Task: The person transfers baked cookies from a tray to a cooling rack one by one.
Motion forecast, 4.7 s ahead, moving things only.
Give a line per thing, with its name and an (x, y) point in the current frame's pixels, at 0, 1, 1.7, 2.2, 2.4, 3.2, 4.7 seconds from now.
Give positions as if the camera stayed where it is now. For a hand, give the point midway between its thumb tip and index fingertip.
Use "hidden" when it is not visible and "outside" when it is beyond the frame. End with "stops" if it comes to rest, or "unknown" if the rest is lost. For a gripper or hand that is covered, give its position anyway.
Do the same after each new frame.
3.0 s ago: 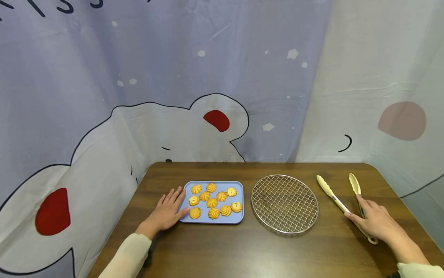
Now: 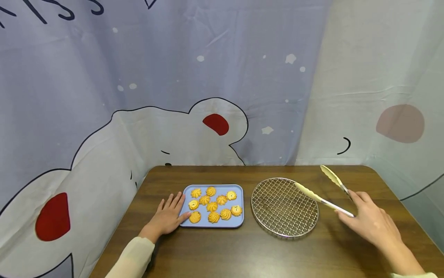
cream-tipped metal tongs: (333, 206) (305, 213) (287, 217) (277, 220) (276, 220) (269, 217) (257, 209)
right hand: (336, 198) (308, 206) (291, 211) (279, 213) (277, 213) (269, 211) (258, 203)

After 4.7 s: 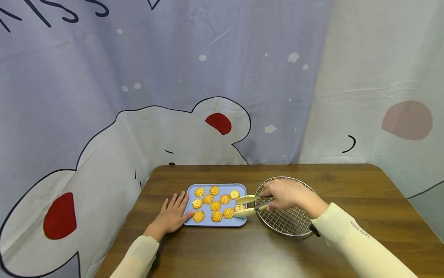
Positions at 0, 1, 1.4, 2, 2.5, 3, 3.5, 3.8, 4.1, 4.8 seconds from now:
cream-tipped metal tongs: (260, 208) (268, 202) (284, 202) (296, 198) (302, 192) (304, 191) (299, 190) (291, 193) (283, 194) (267, 199)
pale speckled cookie: (239, 208) (244, 201) (259, 200) (273, 194) (279, 186) stops
right hand: (261, 202) (268, 197) (284, 197) (296, 193) (302, 187) (304, 186) (299, 185) (292, 187) (283, 188) (268, 193)

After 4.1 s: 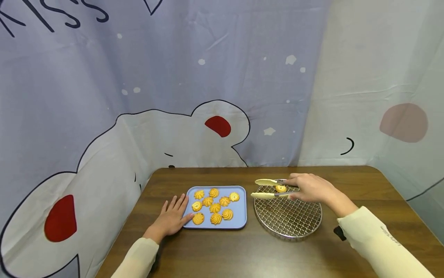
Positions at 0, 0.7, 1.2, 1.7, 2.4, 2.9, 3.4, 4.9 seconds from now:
cream-tipped metal tongs: (282, 195) (266, 201) (260, 202) (257, 202) (258, 200) (271, 199) (283, 200) (294, 201)
pale speckled cookie: (234, 197) (234, 197) (234, 197) (234, 197) (236, 195) (246, 191) (258, 191) (270, 191)
right hand: (282, 190) (267, 194) (260, 196) (257, 196) (258, 195) (271, 196) (284, 196) (295, 198)

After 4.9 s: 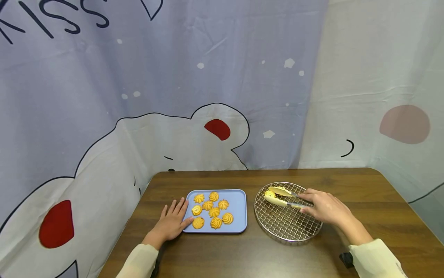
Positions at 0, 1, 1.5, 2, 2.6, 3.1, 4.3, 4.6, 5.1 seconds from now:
cream-tipped metal tongs: (294, 205) (278, 212) (267, 218) (259, 223) (255, 225) (253, 225) (266, 220) (273, 219) (284, 219)
golden swirl cookie: (228, 219) (228, 219) (228, 219) (228, 219) (228, 219) (228, 218) (239, 210) (245, 209) (256, 206)
right hand: (295, 201) (279, 206) (268, 213) (260, 217) (255, 218) (254, 218) (268, 216) (274, 215) (286, 215)

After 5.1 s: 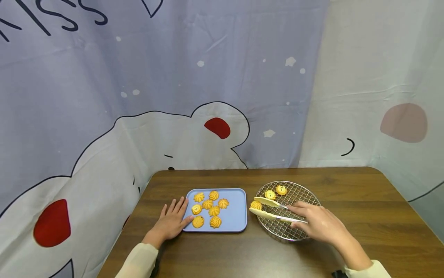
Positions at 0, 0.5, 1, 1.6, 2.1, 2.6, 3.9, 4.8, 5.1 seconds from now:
cream-tipped metal tongs: (284, 219) (296, 216) (305, 215) (317, 213) (320, 212) (320, 209) (299, 209) (268, 211) (259, 212)
golden swirl cookie: (256, 205) (268, 202) (278, 199) (290, 197) (293, 195) (294, 194) stops
right hand: (286, 214) (298, 212) (306, 211) (317, 210) (320, 208) (321, 207) (301, 205) (269, 205) (260, 206)

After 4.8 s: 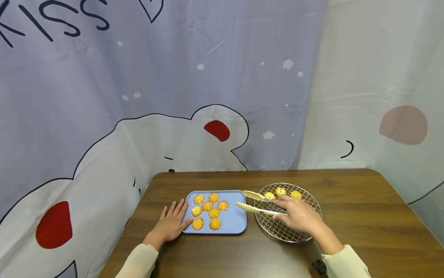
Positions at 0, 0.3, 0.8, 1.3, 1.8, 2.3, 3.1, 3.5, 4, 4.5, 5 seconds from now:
cream-tipped metal tongs: (267, 212) (258, 213) (251, 212) (248, 212) (248, 211) (253, 212) (265, 213) (272, 214) (280, 216) (285, 216) (289, 216)
golden star-shaped cookie: (223, 205) (223, 205) (223, 205) (223, 205) (223, 204) (227, 203) (237, 203) (244, 203) (252, 202) (257, 202) (260, 202)
right hand: (268, 207) (260, 208) (252, 207) (249, 206) (249, 206) (254, 208) (267, 209) (274, 210) (282, 211) (287, 211) (290, 212)

